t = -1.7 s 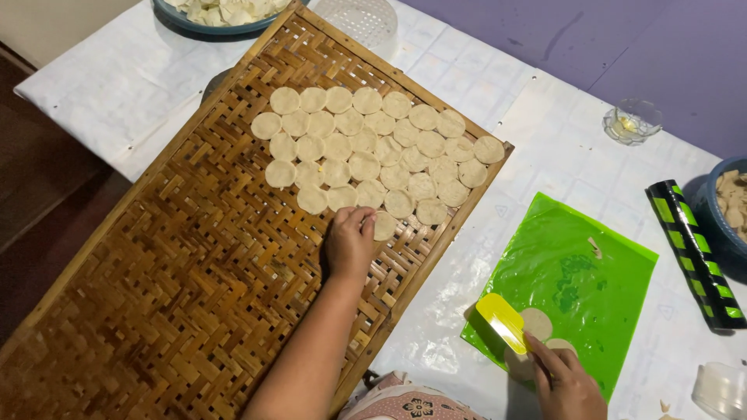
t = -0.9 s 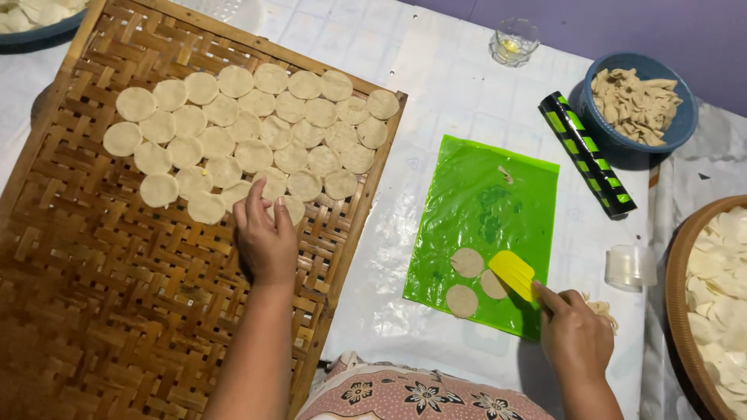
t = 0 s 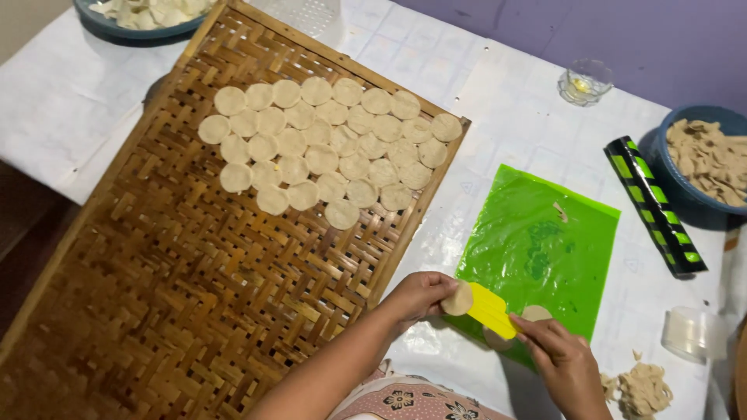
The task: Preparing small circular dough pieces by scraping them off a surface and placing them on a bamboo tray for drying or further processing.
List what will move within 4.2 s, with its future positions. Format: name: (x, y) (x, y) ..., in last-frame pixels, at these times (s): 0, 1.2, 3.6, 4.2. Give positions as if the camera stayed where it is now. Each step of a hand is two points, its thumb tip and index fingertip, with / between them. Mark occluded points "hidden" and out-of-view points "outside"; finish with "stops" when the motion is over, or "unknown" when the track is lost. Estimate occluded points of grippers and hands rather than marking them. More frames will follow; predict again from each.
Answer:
yellow spatula: (493, 313) (584, 334) (558, 318) (559, 370)
round dough piece: (456, 297) (313, 217) (316, 238) (316, 238)
round dough piece: (536, 316) (536, 316) (331, 73) (351, 89)
round dough piece: (496, 338) (496, 338) (496, 338) (515, 344)
left hand: (452, 289)/(457, 291) (303, 211)/(296, 195) (329, 68)/(319, 46) (458, 222)/(462, 197)
right hand: (525, 345)/(513, 321) (625, 376)/(619, 353) (590, 355)/(588, 338) (587, 404)/(577, 385)

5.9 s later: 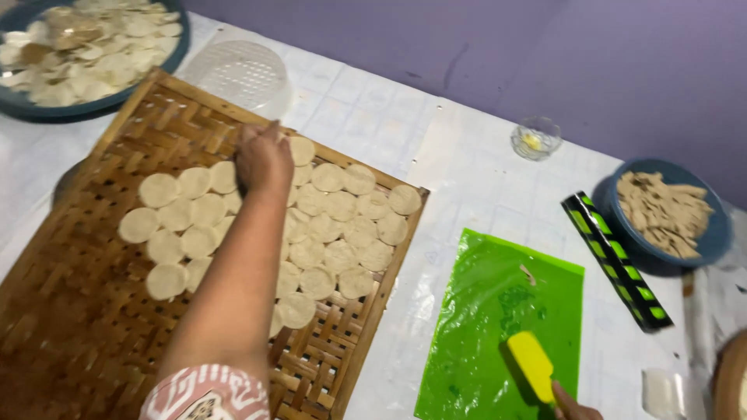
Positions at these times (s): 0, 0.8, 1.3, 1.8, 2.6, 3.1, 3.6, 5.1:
yellow spatula: (536, 369) (629, 359) stops
black and green striped rolling pin: (616, 261) (616, 261) (616, 261) (616, 261) (539, 330) (512, 295) (516, 316) (517, 321)
lump of beige dough: hidden outside (606, 419) (572, 346) (551, 362) (541, 328) (549, 339) (539, 320)
left hand: (283, 142)/(279, 126) (503, 403)/(491, 355) (508, 403)/(498, 358) (573, 356)/(559, 319) (562, 315)/(557, 277) (522, 249)/(512, 223) (532, 272)/(512, 241) (530, 290)/(523, 272)
right hand: (552, 415)/(551, 387) outside outside/(601, 402) (623, 325)/(644, 300) (602, 374)/(597, 334) (569, 279)/(569, 258) (578, 301)/(595, 278) (586, 316)/(586, 285)

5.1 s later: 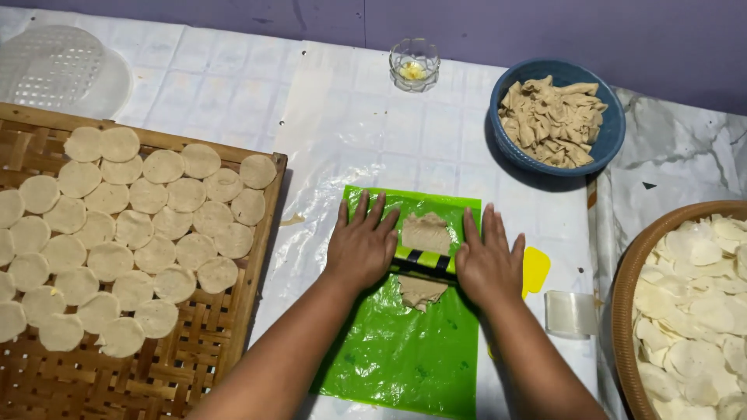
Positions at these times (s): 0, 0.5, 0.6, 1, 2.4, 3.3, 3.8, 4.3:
black and green striped rolling pin: (421, 262) (425, 266) (421, 283) (416, 299) (400, 409) (412, 301) (418, 251) (428, 232)
lump of beige dough: (424, 259) (429, 263) (428, 268) (427, 271) (413, 320) (417, 296) (427, 235) (425, 247)
left hand: (395, 232)/(396, 214) (392, 245)/(390, 219) (390, 273)/(387, 242) (390, 316)/(380, 288) (338, 412)/(352, 383) (390, 298)/(376, 257) (384, 264)/(389, 226) (421, 181)/(404, 159)
right hand: (466, 246)/(468, 212) (459, 240)/(469, 212) (456, 267)/(469, 236) (453, 298)/(466, 274) outside/(453, 386) (434, 304)/(466, 271) (449, 275)/(457, 240) (467, 187)/(477, 167)

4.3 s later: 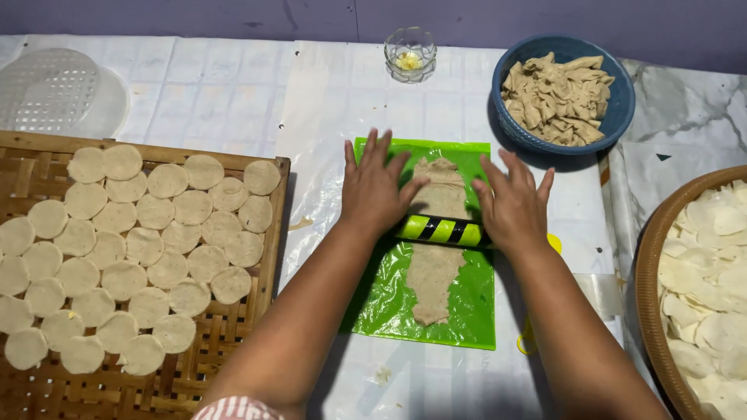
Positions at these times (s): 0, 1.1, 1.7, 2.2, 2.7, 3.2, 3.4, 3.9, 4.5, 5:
black and green striped rolling pin: (439, 230) (424, 323) (487, 273) (435, 328) (431, 296) (423, 322) (420, 352) (428, 339) (432, 260) (435, 262)
lump of beige dough: (437, 245) (436, 255) (430, 263) (434, 256) (437, 235) (432, 251) (430, 260) (439, 274) (435, 250) (437, 245)
left hand: (428, 179)/(409, 157) (393, 342)/(393, 301) (414, 337)/(412, 331) (387, 320)/(380, 278) (401, 258)/(396, 227) (395, 309)/(381, 270) (385, 362)/(380, 321) (379, 336)/(387, 310) (398, 211)/(390, 188) (394, 220)/(386, 188)
right hand: (476, 181)/(484, 159) (451, 341)/(457, 296) (498, 345)/(512, 309) (472, 350)/(472, 310) (460, 272)/(469, 247) (447, 314)/(461, 276) (448, 367)/(463, 325) (460, 360)/(472, 323) (458, 220)/(469, 197) (462, 219)/(476, 191)

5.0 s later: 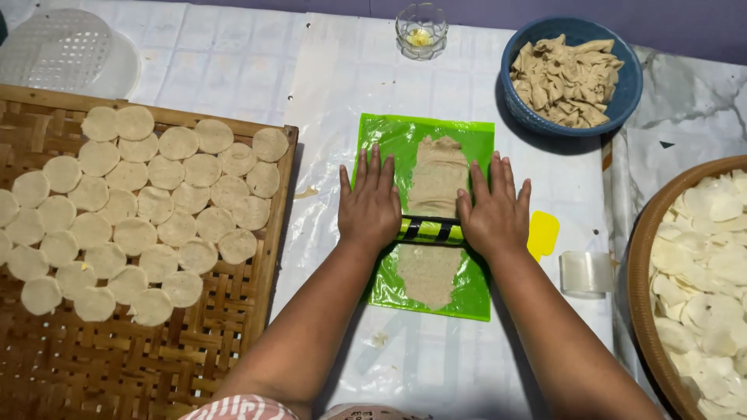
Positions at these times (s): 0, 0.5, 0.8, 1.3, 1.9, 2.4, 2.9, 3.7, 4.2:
black and green striped rolling pin: (432, 231) (422, 303) (424, 320) (429, 252) (433, 185) (428, 159) (426, 161) (436, 226) (438, 201)
lump of beige dough: (434, 217) (434, 226) (434, 237) (433, 230) (431, 225) (428, 224) (431, 225) (428, 275) (427, 268)
left hand: (394, 187)/(389, 157) (380, 317)/(383, 279) (372, 331)/(375, 294) (397, 253)/(384, 218) (406, 138)/(392, 110) (407, 145)/(399, 124) (435, 302)/(417, 242) (377, 360)/(402, 327) (407, 215)/(404, 179)
right hand: (460, 191)/(476, 166) (456, 321)/(471, 282) (461, 344)/(466, 302) (442, 270)/(471, 236) (457, 151)/(469, 135) (429, 169)/(453, 141) (440, 169)/(449, 144) (469, 246)/(463, 211) (429, 209)/(457, 177)

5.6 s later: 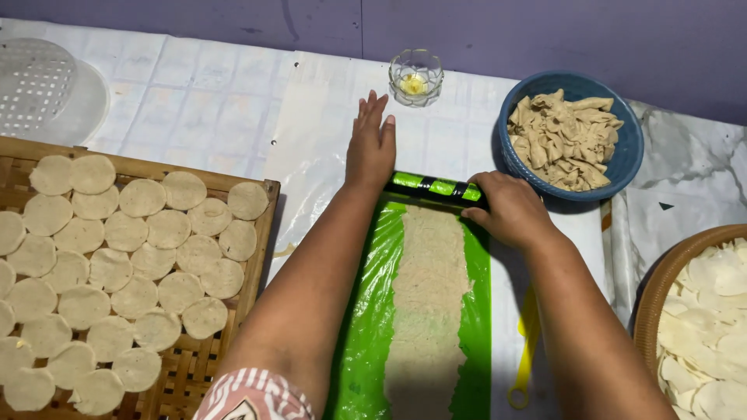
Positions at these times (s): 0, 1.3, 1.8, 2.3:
black and green striped rolling pin: (439, 189) (423, 184) (497, 294) (499, 310)
left hand: (392, 121)/(386, 98) (410, 278)/(385, 235) (396, 305)/(378, 264) (402, 303)/(380, 260)
right hand: (469, 217)/(473, 185) (449, 218)/(455, 188) (487, 338)/(514, 335) (558, 158)/(565, 147)

